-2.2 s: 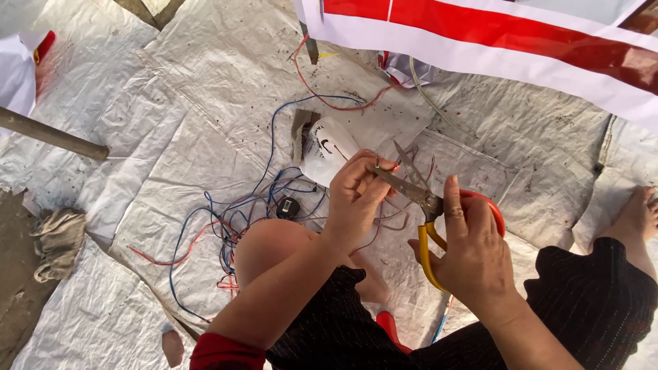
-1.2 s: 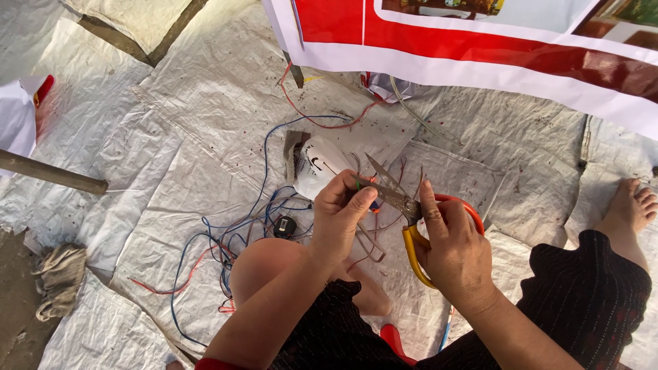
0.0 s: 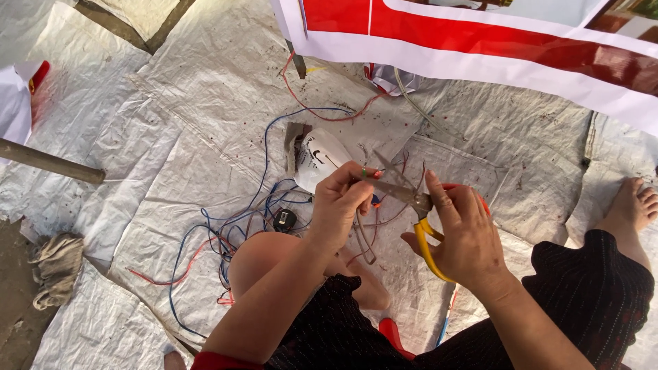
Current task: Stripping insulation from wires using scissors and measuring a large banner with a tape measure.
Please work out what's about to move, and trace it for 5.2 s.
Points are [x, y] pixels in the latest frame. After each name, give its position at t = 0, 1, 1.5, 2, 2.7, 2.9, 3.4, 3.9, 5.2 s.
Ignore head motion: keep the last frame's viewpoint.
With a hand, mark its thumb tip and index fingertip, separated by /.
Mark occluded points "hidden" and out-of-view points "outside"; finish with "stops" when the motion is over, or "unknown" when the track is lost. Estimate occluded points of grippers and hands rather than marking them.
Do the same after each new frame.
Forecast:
scissors with red and yellow handles: [422, 203] [486, 194] [475, 209] [428, 223] [463, 226] [474, 225] [432, 212] [421, 211] [420, 225]
cable with red and green inner wires: [368, 173] [395, 189] [416, 215] [400, 198] [413, 224] [418, 219] [386, 182] [383, 186] [386, 197]
left hand: [371, 183]/[375, 179] [395, 197]/[403, 197] [424, 227]/[416, 228] [415, 202]/[409, 208] [415, 206]/[428, 217] [411, 217]/[428, 228] [384, 194]/[394, 179] [381, 197]/[393, 185] [381, 199]/[391, 201]
right hand: [404, 231]/[429, 171] [497, 189]/[477, 168] [445, 237]/[456, 193] [419, 212]/[428, 190] [438, 224]/[474, 179] [440, 220]/[481, 178] [421, 247]/[438, 188] [416, 223]/[424, 188] [420, 253]/[409, 219]

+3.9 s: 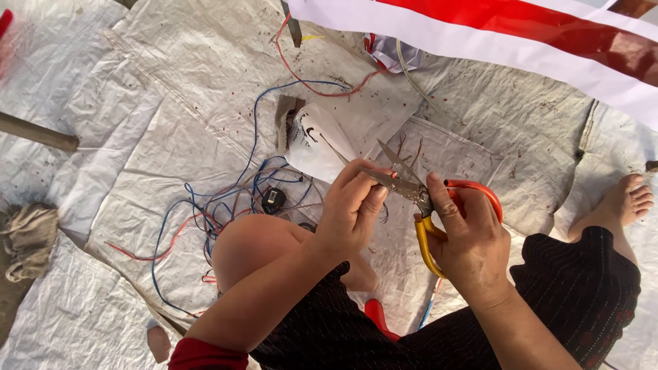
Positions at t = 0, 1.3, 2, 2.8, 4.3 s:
scissors with red and yellow handles: [424, 199] [420, 214] [420, 206] [458, 195] [442, 202]
cable with red and green inner wires: [387, 174] [389, 186] [388, 191] [392, 192] [376, 174]
left hand: [384, 187]/[397, 173] [384, 189]/[394, 190] [384, 191]/[396, 190] [384, 193]/[394, 189] [375, 184]/[377, 172]
right hand: [417, 211]/[429, 175] [420, 243]/[410, 207] [409, 227]/[423, 175] [436, 223]/[444, 171] [426, 233]/[455, 172]

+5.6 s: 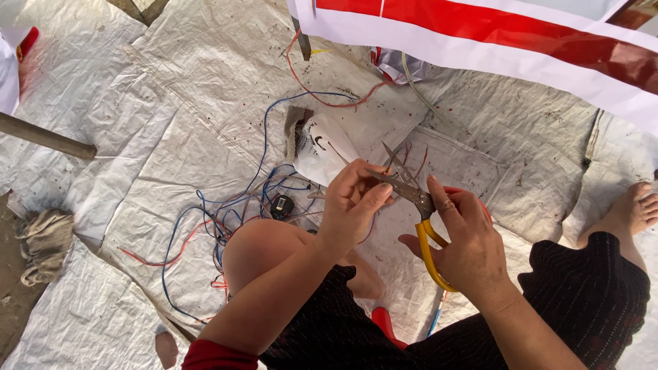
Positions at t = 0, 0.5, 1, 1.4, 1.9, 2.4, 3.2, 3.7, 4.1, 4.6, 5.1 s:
scissors with red and yellow handles: [426, 206] [426, 205] [457, 200] [426, 206] [431, 207] [479, 191] [468, 238] [491, 214] [495, 200] [481, 190] [565, 164]
cable with red and green inner wires: [382, 175] [382, 176] [385, 179] [390, 185] [396, 193] [421, 217] [421, 204] [428, 213] [420, 198] [429, 210] [404, 196]
left hand: [387, 190]/[387, 173] [384, 191]/[381, 187] [380, 186]/[388, 176] [395, 199]/[397, 186] [395, 196]/[393, 190] [420, 218]/[425, 214] [417, 205]/[411, 203] [424, 215]/[428, 208] [412, 198]/[418, 198] [428, 212]/[429, 215] [398, 201]/[402, 207]
right hand: [406, 239]/[431, 179] [404, 238]/[437, 178] [424, 233]/[467, 172] [431, 229]/[436, 183] [432, 217]/[434, 183] [447, 216]/[471, 173] [435, 229]/[464, 205] [456, 208]/[499, 176] [451, 212]/[503, 168] [440, 205]/[475, 158] [510, 188]/[553, 131]

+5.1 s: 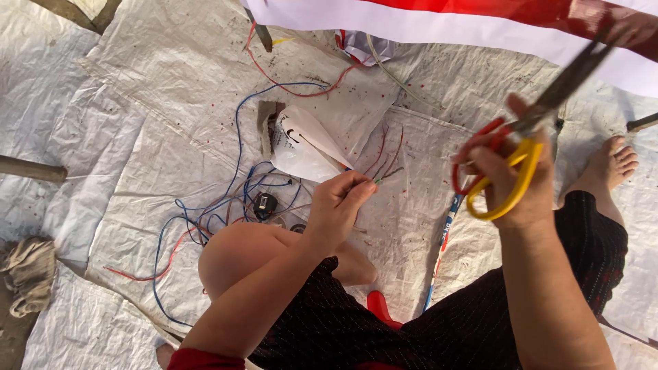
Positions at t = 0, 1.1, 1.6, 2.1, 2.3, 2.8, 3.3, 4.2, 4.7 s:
scissors with red and yellow handles: [524, 128] hidden hidden [562, 165] [468, 154] [434, 162] [434, 169] [405, 173] [399, 174]
cable with red and green inner wires: [374, 181] [365, 188] [320, 156] [290, 165] [328, 176] [363, 181] [366, 163] [358, 140] [360, 141]
left hand: [369, 188]/[374, 192] [350, 199]/[346, 200] [303, 172]/[306, 181] [271, 144]/[278, 143] [309, 161]/[308, 155] [341, 181]/[316, 175] [362, 177]/[373, 160] [367, 162]/[368, 144] [369, 160]/[368, 147]

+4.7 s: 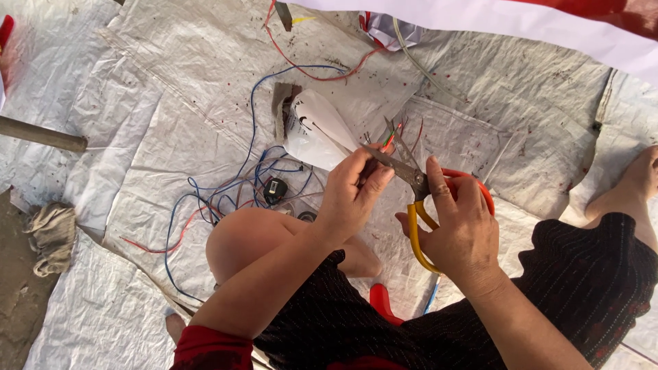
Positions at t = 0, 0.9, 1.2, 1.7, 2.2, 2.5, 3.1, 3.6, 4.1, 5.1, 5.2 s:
scissors with red and yellow handles: [421, 184] [424, 188] [423, 187] [423, 189] [449, 182] [428, 187] [433, 185] [429, 188] [425, 194] [468, 178] [480, 169]
cable with red and green inner wires: [382, 149] [385, 160] [380, 164] [379, 168] [366, 145] [388, 165] [395, 168] [393, 171] [389, 173] stops
left hand: [390, 171]/[390, 155] [392, 175]/[389, 165] [393, 177]/[386, 170] [390, 180]/[381, 178] [360, 160]/[372, 147] [380, 177]/[391, 165] [386, 183]/[400, 172] [379, 189]/[395, 168] [374, 189]/[393, 174] [370, 183]/[383, 175] [372, 183]/[385, 175]
right hand: [402, 213]/[431, 158] [404, 206]/[435, 162] [405, 205]/[433, 161] [402, 205]/[431, 160] [419, 229]/[448, 159] [407, 212]/[436, 160] [406, 238]/[440, 159] [400, 242]/[437, 163] [405, 226]/[434, 167] [445, 205]/[463, 175] [454, 207]/[463, 154]

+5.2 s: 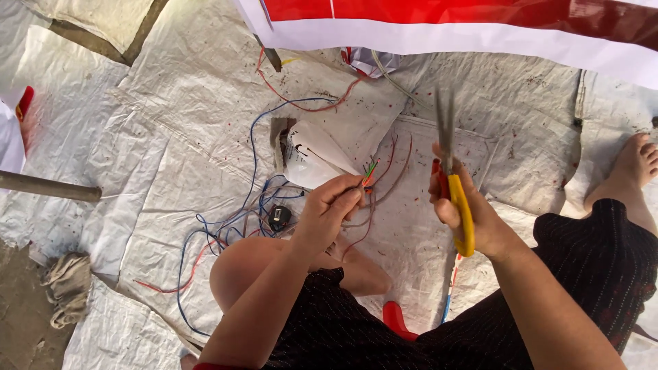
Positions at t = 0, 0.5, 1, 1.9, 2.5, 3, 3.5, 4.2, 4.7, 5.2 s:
scissors with red and yellow handles: [448, 170] [439, 171] [455, 205] [418, 208] [406, 213] [405, 212] [400, 214] [418, 211] [433, 214] [457, 168]
cable with red and green inner wires: [365, 181] [396, 213] [403, 195] [365, 207] [366, 208] [364, 206] [364, 206] [361, 207] [399, 207] [405, 212]
left hand: [352, 193]/[364, 185] [387, 215]/[395, 213] [399, 198]/[400, 194] [373, 231]/[370, 211] [374, 230]/[374, 215] [372, 218]/[367, 213] [371, 219]/[358, 220] [369, 221]/[368, 216] [390, 205]/[400, 205] [392, 217]/[405, 217]
right hand: [429, 206]/[434, 158] [417, 206]/[422, 160] [418, 211]/[442, 177] [407, 260]/[408, 181] [395, 244]/[398, 186] [394, 269]/[395, 177] [387, 256]/[389, 185] [401, 250]/[407, 190] [399, 227]/[418, 174] [425, 207]/[434, 155]

